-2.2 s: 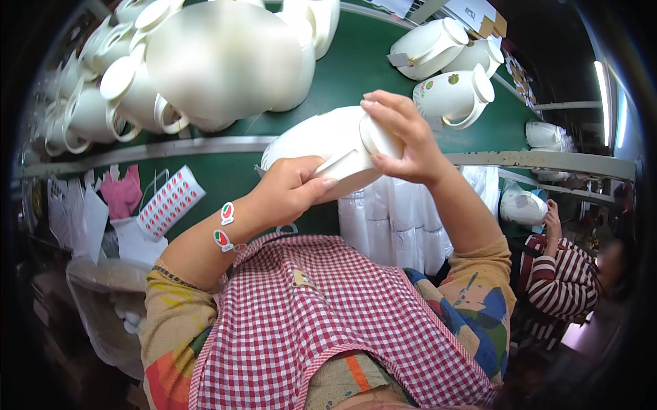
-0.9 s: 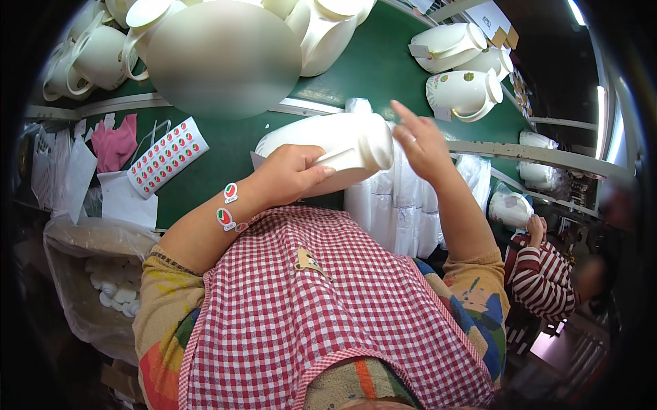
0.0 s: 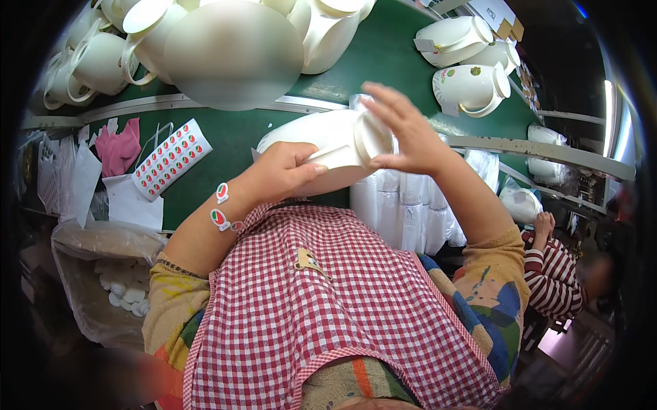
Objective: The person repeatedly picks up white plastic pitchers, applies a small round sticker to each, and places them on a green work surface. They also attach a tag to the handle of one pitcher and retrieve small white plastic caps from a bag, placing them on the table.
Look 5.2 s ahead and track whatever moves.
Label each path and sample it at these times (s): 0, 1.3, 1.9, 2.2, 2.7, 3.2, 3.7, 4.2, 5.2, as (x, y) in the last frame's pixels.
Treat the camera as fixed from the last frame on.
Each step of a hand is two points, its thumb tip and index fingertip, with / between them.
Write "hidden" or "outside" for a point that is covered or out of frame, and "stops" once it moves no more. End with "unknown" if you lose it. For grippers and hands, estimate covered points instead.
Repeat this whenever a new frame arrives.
white plastic pitcher: (326, 149) (349, 129) (309, 145) (312, 146) (312, 146) (343, 141) (444, 69) (442, 80) (442, 80)
white plastic pitcher: (324, 31) (324, 31) (324, 31) (324, 31) (324, 31) (324, 31) (324, 31) (348, 36) (323, 132)
round red and green sticker: (222, 192) (275, 192) (315, 209) (325, 180) (322, 174) (338, 195) hidden hidden hidden
left hand: (321, 170)/(318, 174) (365, 153)/(367, 142) (320, 96)/(323, 96) (324, 95)/(327, 96) (324, 97)/(326, 97) (376, 159)/(378, 150) (321, 53)/(315, 38) (337, 46)/(338, 57) (335, 151)/(329, 149)
right hand: (370, 159)/(364, 102) (282, 178)/(285, 173) (319, 206)/(317, 206) (325, 175)/(325, 177) (319, 179)/(328, 170) (387, 146)/(384, 137) (458, 80)/(460, 83) (453, 77)/(458, 67) (361, 130)/(376, 88)

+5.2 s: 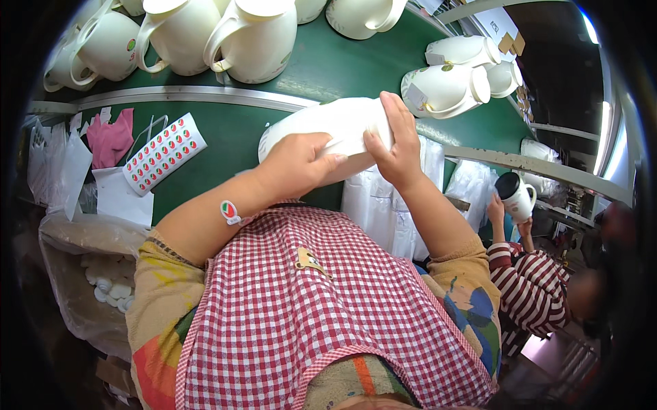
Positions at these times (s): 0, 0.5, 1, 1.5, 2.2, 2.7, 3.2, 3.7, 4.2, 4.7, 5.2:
white plastic pitcher: (328, 138) (316, 130) (338, 132) (340, 130) (333, 142) (326, 138) (315, 132) (349, 110) (315, 143) stops
round red and green sticker: (229, 210) (229, 210) (229, 210) (229, 210) (229, 210) (229, 210) (229, 210) (270, 182) (334, 181) (323, 172) (322, 171)
left hand: (339, 159)/(332, 156) (326, 115)/(310, 117) (351, 137)/(330, 132) (354, 137)/(335, 136) (334, 162)/(324, 157) (341, 153)/(330, 146) (364, 148)/(354, 137) (364, 125)/(363, 118) (338, 89)/(340, 96) (345, 93)/(343, 98) (345, 95)/(343, 100)
right hand: (366, 139)/(385, 98) (366, 156)/(362, 115) (376, 148)/(395, 102) (387, 150)/(388, 98) (370, 151)/(378, 107) (362, 135)/(363, 99) (346, 128)/(343, 103) (280, 181)/(278, 175) (345, 177)/(342, 176) (333, 168)/(332, 165) (328, 168)/(355, 134)

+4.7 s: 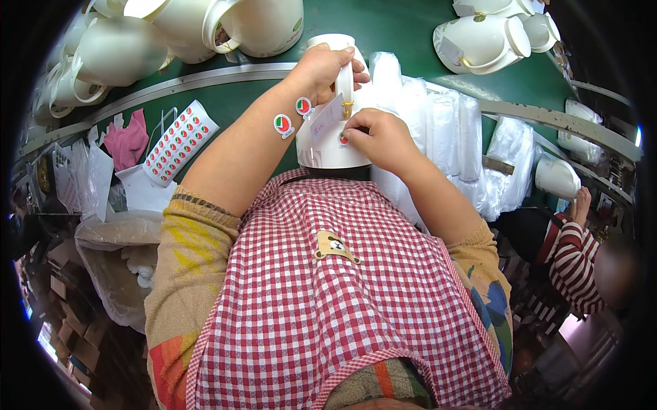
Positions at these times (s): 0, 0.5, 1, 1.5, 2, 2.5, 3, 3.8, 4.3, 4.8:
white plastic pitcher: (335, 106) (336, 105) (423, 18) outside outside stops
white plastic pitcher: outside outside outside outside outside (358, 80) (348, 112) (352, 113) (351, 115) (355, 105)
left hand: (352, 49)/(352, 55) (352, 51)/(351, 57) (439, 91)/(436, 70) outside outside (361, 95)/(351, 110) (348, 126)/(343, 133) (345, 128)/(343, 132) (338, 134)/(331, 136) (377, 107)/(367, 108)
right hand: (351, 134)/(349, 131) (346, 134)/(372, 93) (461, 53)/(462, 49) outside outside (414, 85)/(397, 26) (393, 106)/(384, 60) (417, 114)/(419, 64) (400, 132)/(398, 76) (405, 61)/(409, 44)

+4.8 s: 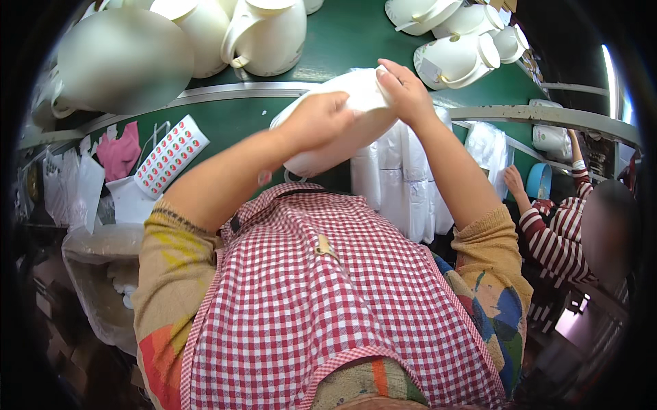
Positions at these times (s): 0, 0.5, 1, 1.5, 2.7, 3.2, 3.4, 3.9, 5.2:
white plastic pitcher: (337, 121) (329, 102) (329, 98) (329, 95) (333, 105) (335, 91) (326, 102) stops
round red and green sticker: hidden (283, 142) (310, 125) (338, 128) (334, 149) hidden hidden hidden hidden
paper tag with gold string: hidden hidden hidden hidden hidden hidden hidden (121, 136) (298, 185)
left hand: (357, 116)/(348, 119) (328, 68)/(329, 79) (343, 61)/(345, 68) (349, 45)/(354, 52) (358, 108)/(362, 101) (237, 131)/(238, 125) (130, 142)/(130, 141) (122, 131)/(118, 127) (277, 187)/(269, 181)
right hand: (380, 77)/(382, 63) (300, 149)/(290, 130) (326, 123)/(330, 119) (342, 122)/(343, 125) (375, 129)/(378, 113) (357, 120)/(360, 114) (344, 137)/(345, 129) (388, 182)/(387, 186) (328, 178)/(319, 175)

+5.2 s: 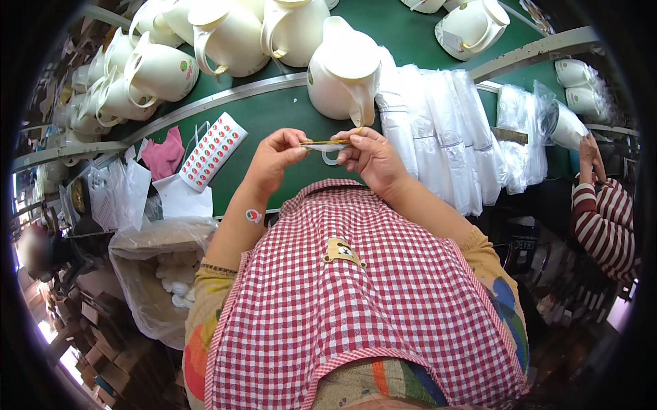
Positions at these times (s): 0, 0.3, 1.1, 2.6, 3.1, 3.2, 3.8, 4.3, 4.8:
paper tag with gold string: (324, 148) (341, 153) (329, 160) (323, 166) (323, 133) (327, 127) (353, 117) (373, 111) (374, 112)
left hand: (305, 152)/(297, 148) (320, 141)/(315, 141) (350, 135)/(359, 145) (334, 155)/(346, 149) (335, 139)/(332, 132) (330, 130)/(324, 123) (343, 119)/(346, 112) (355, 117)/(360, 111) (370, 132)/(364, 111)
right hand: (352, 137)/(343, 136) (382, 130)/(374, 128) (381, 133)/(372, 133) (395, 122)/(387, 121) (390, 108)/(383, 108) (390, 104)/(384, 105) (379, 104)/(376, 105) (382, 103)/(379, 102) (386, 108)/(386, 98)

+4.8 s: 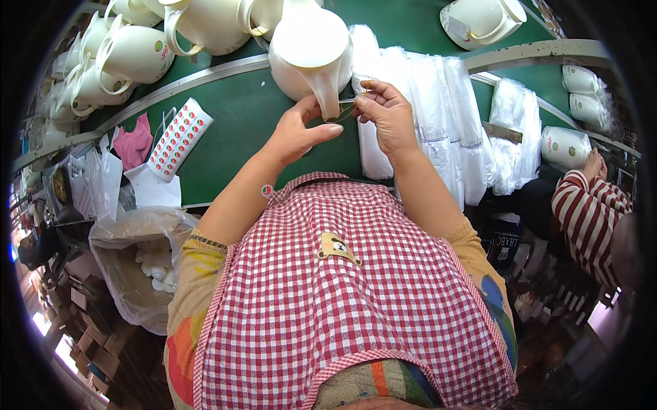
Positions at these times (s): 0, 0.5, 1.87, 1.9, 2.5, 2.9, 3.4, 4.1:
paper tag with gold string: (345, 102) (345, 103) (351, 111) (352, 111) (349, 111) (353, 120) (367, 125) (372, 128)
left hand: (336, 126)/(334, 99) (337, 111)/(334, 105) (338, 112)/(342, 104) (337, 112)/(342, 104) (330, 112)/(339, 104) (340, 119)/(345, 113) (336, 110)/(353, 102) (341, 129)/(350, 108)
right hand: (359, 98)/(360, 85) (360, 93)/(362, 79) (370, 112)/(367, 102) (370, 112)/(366, 103) (364, 115)/(361, 110) (354, 112)/(354, 103) (376, 123)/(376, 134) (384, 116)/(379, 127)

